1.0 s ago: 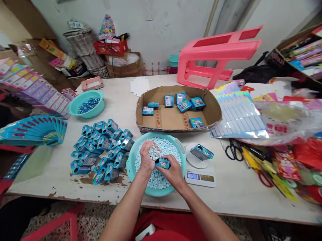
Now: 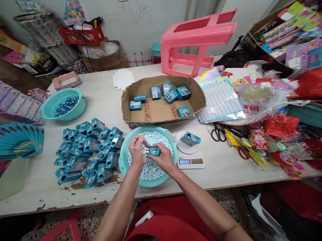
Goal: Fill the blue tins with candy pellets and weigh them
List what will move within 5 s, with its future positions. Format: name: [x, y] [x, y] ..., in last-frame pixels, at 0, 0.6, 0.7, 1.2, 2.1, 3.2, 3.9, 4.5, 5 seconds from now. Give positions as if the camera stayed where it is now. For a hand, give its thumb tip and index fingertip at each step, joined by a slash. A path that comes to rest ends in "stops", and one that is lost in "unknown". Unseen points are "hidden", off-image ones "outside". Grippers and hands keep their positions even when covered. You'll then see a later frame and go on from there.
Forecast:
blue candy tin: [153, 152] [152, 153] [152, 154] [151, 154] [157, 159] [153, 155] [155, 156] [197, 172] [210, 175]
left hand: [143, 136]/[143, 140] [142, 137]/[144, 140] [141, 137]/[145, 139] [136, 138]/[138, 139] [144, 142]/[145, 145] [142, 137]/[143, 143] [151, 137]/[149, 143] [165, 147]/[162, 149] [194, 135]/[192, 133]
right hand: [148, 156]/[151, 148] [147, 158]/[151, 150] [146, 158]/[150, 150] [148, 160]/[152, 151] [153, 163]/[156, 156] [148, 160]/[151, 152] [151, 160]/[155, 152] [197, 175]/[200, 167] [214, 175]/[216, 169]

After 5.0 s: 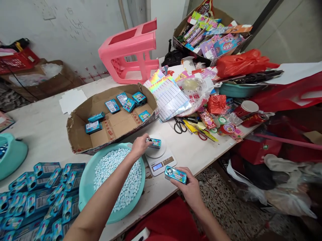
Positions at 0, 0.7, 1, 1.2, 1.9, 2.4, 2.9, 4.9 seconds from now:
blue candy tin: [154, 143] [154, 143] [154, 143] [154, 143] [125, 148] outside hidden hidden
blue candy tin: [176, 175] [179, 176] [183, 175] [182, 174] [167, 156] [156, 148] [156, 148] hidden
blue candy tin: [144, 116] [144, 116] [144, 116] [144, 116] [144, 116] [144, 116] [144, 116] [131, 113]
left hand: [152, 142]/[150, 141] [150, 138]/[149, 138] [125, 159]/[123, 160] [124, 170]/[124, 169] [120, 156]/[112, 147] [18, 240]/outside unknown
right hand: [172, 179]/[174, 171] [176, 180]/[179, 171] [180, 179]/[183, 171] [179, 177]/[182, 169] [159, 158]/[166, 150] [161, 153]/[165, 145] [172, 157]/[171, 154] [118, 123]/[123, 107]

